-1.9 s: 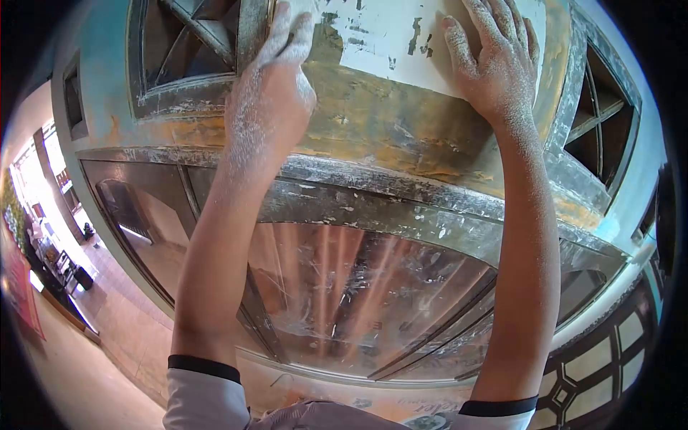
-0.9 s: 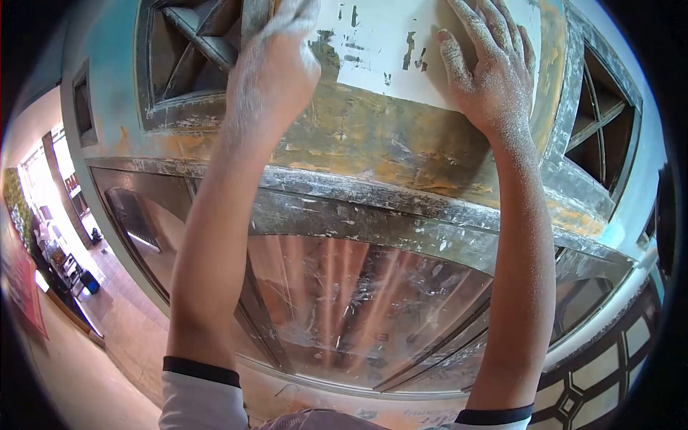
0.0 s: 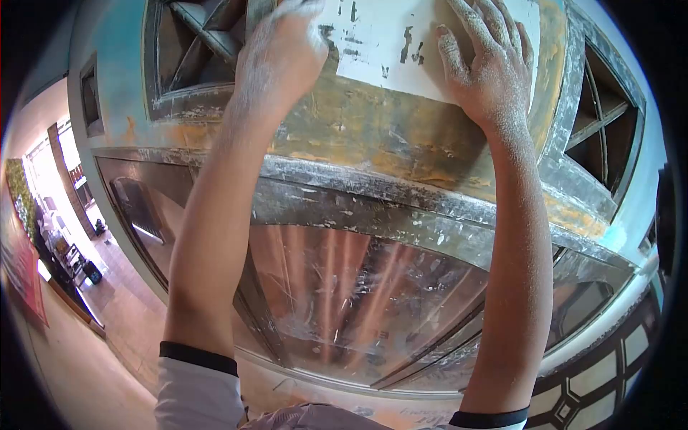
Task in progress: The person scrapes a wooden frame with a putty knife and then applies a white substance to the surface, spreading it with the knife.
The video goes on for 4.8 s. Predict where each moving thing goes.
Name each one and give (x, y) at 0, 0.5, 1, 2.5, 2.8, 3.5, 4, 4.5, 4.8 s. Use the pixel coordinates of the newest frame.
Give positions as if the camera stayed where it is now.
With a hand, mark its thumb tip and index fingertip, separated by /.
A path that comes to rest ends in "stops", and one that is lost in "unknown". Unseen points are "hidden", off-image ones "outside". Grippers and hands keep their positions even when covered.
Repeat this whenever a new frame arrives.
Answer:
putty knife with yellow handle: (312, 9) (304, 36) (294, 39) (304, 15) (298, 36) (300, 13) (297, 29) (304, 30) (311, 9)
left hand: (302, 28)/outside (292, 82)/(304, 33) (286, 90)/(298, 41) (291, 60)/(305, 15) (290, 80)/(303, 35) (294, 62)/(303, 19) (289, 75)/(299, 30) (295, 73)/(307, 30) (295, 60)/(304, 20)

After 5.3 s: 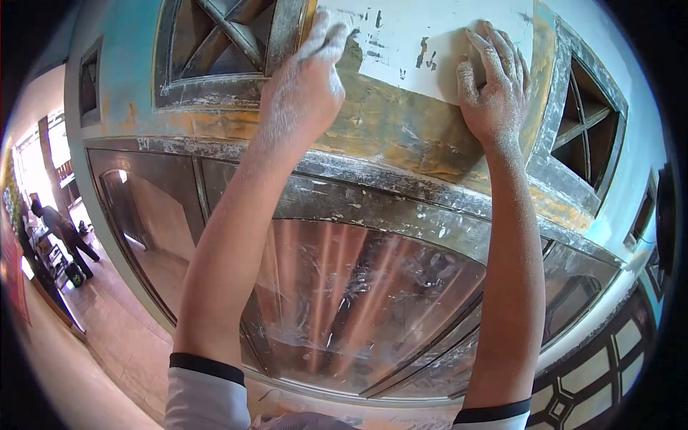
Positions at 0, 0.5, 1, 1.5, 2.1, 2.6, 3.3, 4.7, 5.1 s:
putty knife with yellow handle: (335, 24) (336, 37) (338, 12) (335, 20) (339, 15) (351, 20) (382, 0) (333, 27) (337, 21)
left hand: (329, 59)/(339, 25) (351, 8)/outside (335, 47)/(336, 17) (325, 60)/(331, 19) (328, 59)/(338, 23) (356, 59)/(356, 21) (373, 54)/(375, 20) (325, 66)/(334, 29) (328, 63)/(340, 23)
right hand: (465, 59)/(469, 29) (466, 61)/(469, 31) (468, 62)/(470, 32) (468, 63)/(472, 32) (472, 62)/(472, 33) (470, 66)/(471, 32) (481, 105)/(484, 67) unknown

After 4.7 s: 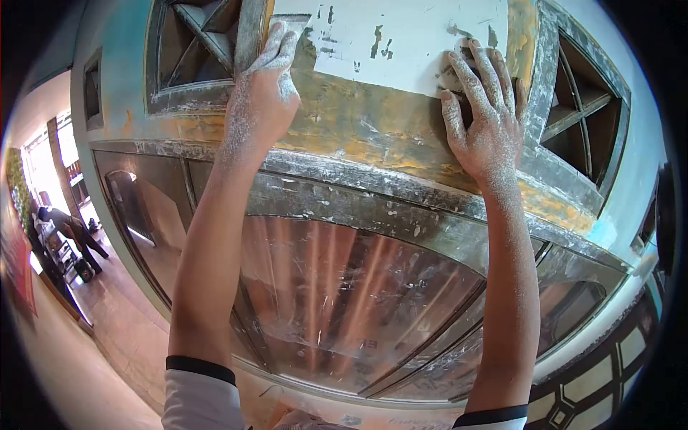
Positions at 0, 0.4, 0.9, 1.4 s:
putty knife with yellow handle: (287, 29) (291, 23) (295, 21) (294, 16)
left hand: (281, 68)/(290, 31) (285, 65)/(295, 24) (288, 59)/(299, 21) (283, 51)/(296, 13)

